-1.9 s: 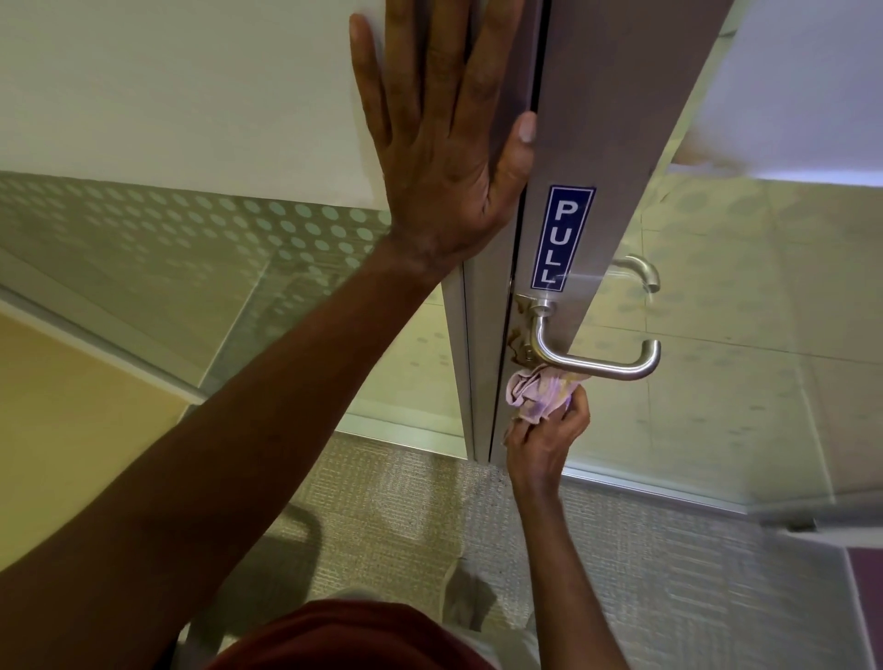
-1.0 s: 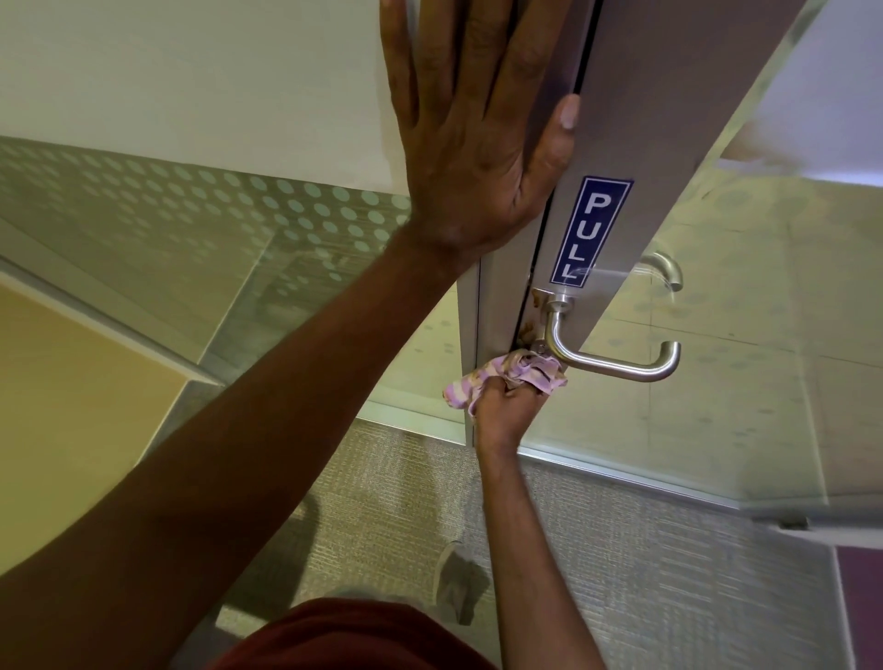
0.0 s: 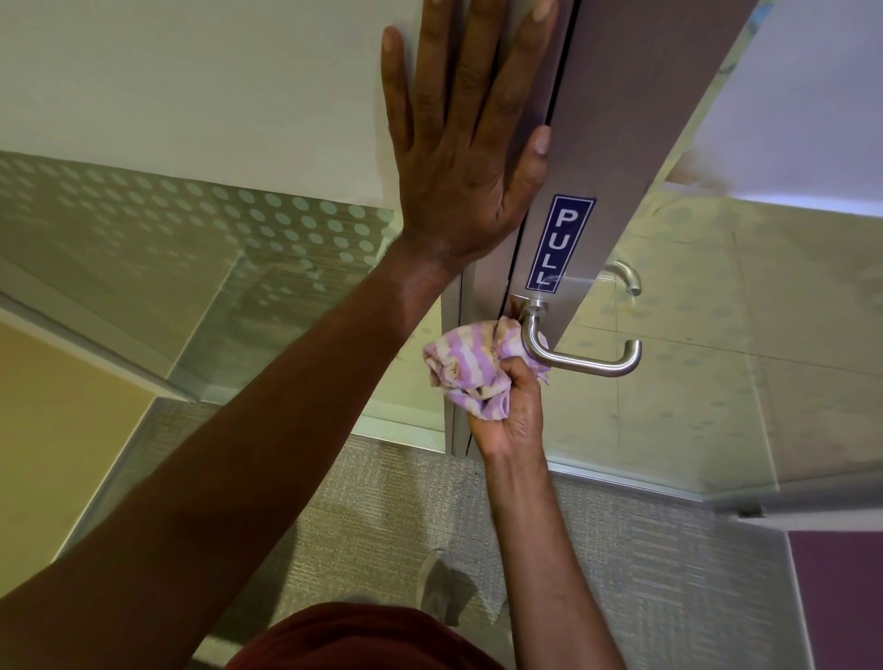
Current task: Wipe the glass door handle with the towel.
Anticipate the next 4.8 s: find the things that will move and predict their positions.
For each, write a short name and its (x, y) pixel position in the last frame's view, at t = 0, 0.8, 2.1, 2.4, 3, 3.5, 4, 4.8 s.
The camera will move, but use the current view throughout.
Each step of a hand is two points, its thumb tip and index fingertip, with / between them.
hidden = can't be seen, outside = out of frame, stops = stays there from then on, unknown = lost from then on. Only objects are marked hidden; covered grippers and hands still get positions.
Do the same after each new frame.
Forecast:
pink and yellow striped towel: (479, 365) (533, 394) (492, 370) (501, 320) (500, 303) (504, 306) (548, 371) (515, 403)
left hand: (521, 119)/(488, 44) (526, 111)/(505, 23) (526, 111)/(508, 16) (527, 112)/(509, 22) (526, 110)/(507, 21) (526, 106)/(504, 16) (525, 110)/(503, 25) (527, 113)/(508, 33)
right hand: (491, 352)/(481, 335) (501, 418)/(520, 396) (503, 402)/(507, 354) (512, 358)/(529, 305) (515, 323)/(529, 272) (517, 327)/(529, 280) (493, 377)/(498, 343) (519, 395)/(516, 383)

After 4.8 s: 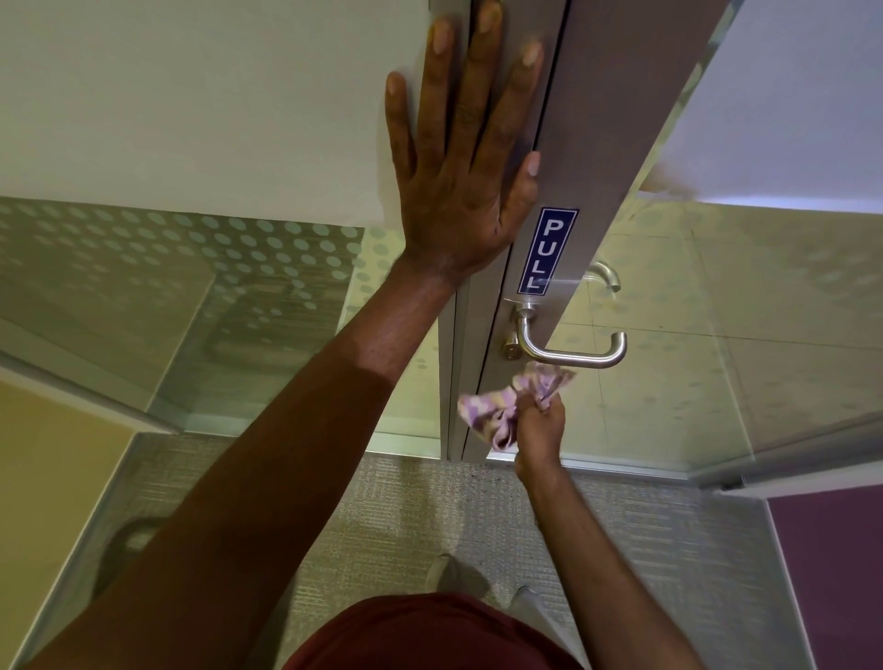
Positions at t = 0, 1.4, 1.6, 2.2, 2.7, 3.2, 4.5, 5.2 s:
pink and yellow striped towel: (513, 402) (482, 384) (484, 399) (525, 402) (523, 375) (531, 357) (555, 363) (610, 353)
left hand: (515, 138)/(494, 70) (523, 144)/(507, 47) (530, 151)/(520, 53) (523, 137)/(505, 54) stops
right hand: (516, 394)/(512, 383) (490, 379)/(477, 370) (496, 395)/(487, 383) (509, 404)/(520, 387) (513, 382)/(496, 343) (512, 365)/(536, 342) (549, 412)/(559, 343) (621, 379)/(612, 337)

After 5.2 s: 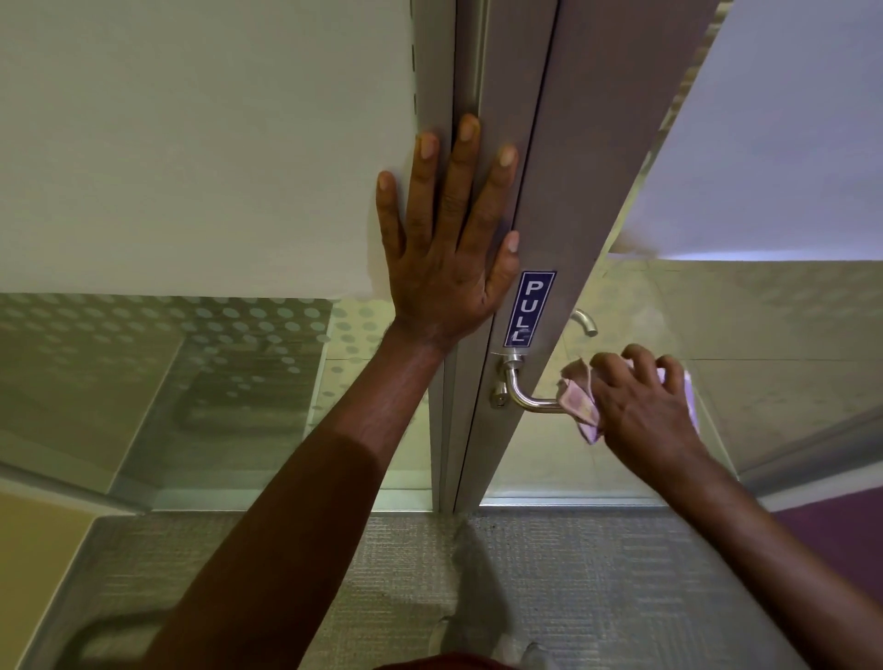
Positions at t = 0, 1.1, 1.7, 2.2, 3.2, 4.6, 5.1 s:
pink and yellow striped towel: (596, 399) (505, 385) (493, 356) (468, 450) (471, 445) (549, 311) (571, 375)
right hand: (610, 424)/(596, 383) (505, 399)/(502, 350) (490, 394)/(502, 336) (477, 474)/(480, 436) (475, 450)/(466, 437) (523, 349)/(514, 294) (575, 416)/(562, 374)

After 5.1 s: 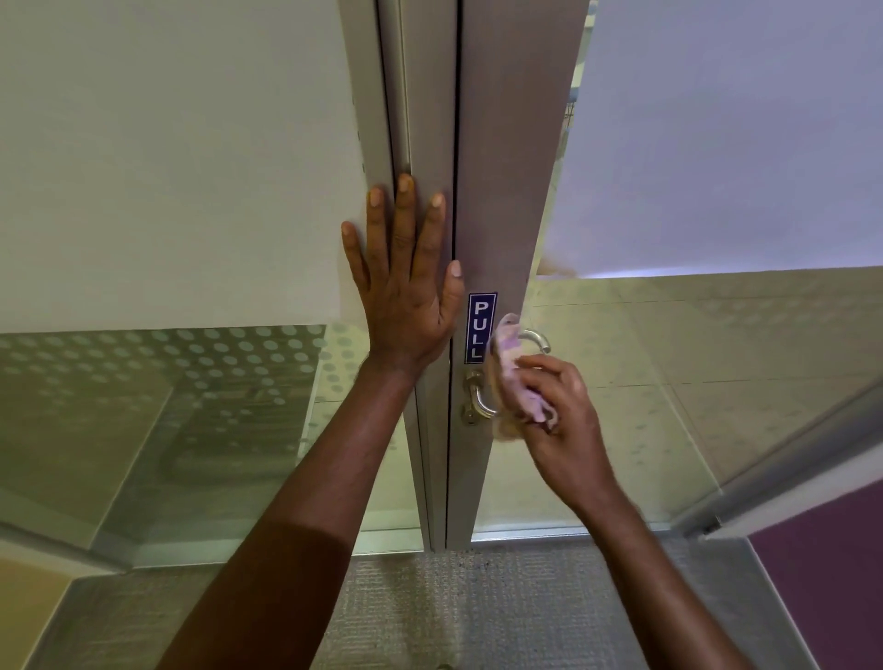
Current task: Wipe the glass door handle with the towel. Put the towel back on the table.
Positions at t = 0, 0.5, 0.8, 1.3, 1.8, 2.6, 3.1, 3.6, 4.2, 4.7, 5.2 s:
pink and yellow striped towel: (515, 378) (576, 448) (605, 473) (659, 525) (659, 574) outside outside hidden hidden hidden hidden
left hand: (445, 254)/(422, 196) (513, 357)/(525, 360) (598, 444)/(584, 442) (649, 484)/(630, 472) (691, 586)/(635, 552) outside outside unknown
right hand: (522, 415)/(506, 377) (599, 455)/(569, 419) (626, 459)/(587, 437) (665, 485)/(645, 457) (705, 497)/(660, 502) outside outside unknown

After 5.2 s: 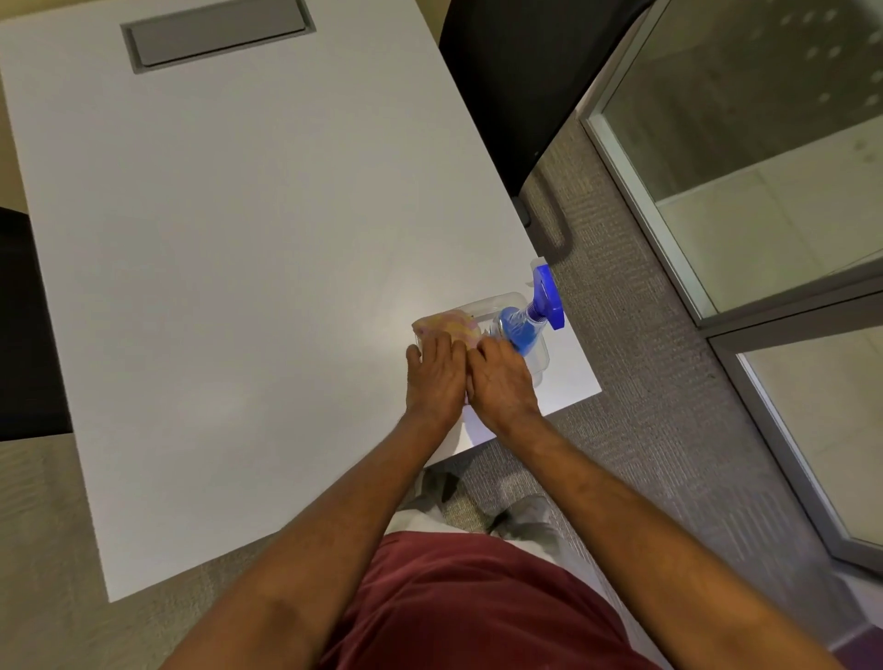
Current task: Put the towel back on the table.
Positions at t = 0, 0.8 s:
pink and yellow striped towel: (450, 336) (466, 347)
left hand: (469, 383)/(453, 336) (479, 379)/(462, 352)
right hand: (463, 367)/(469, 350) (495, 379)/(492, 363)

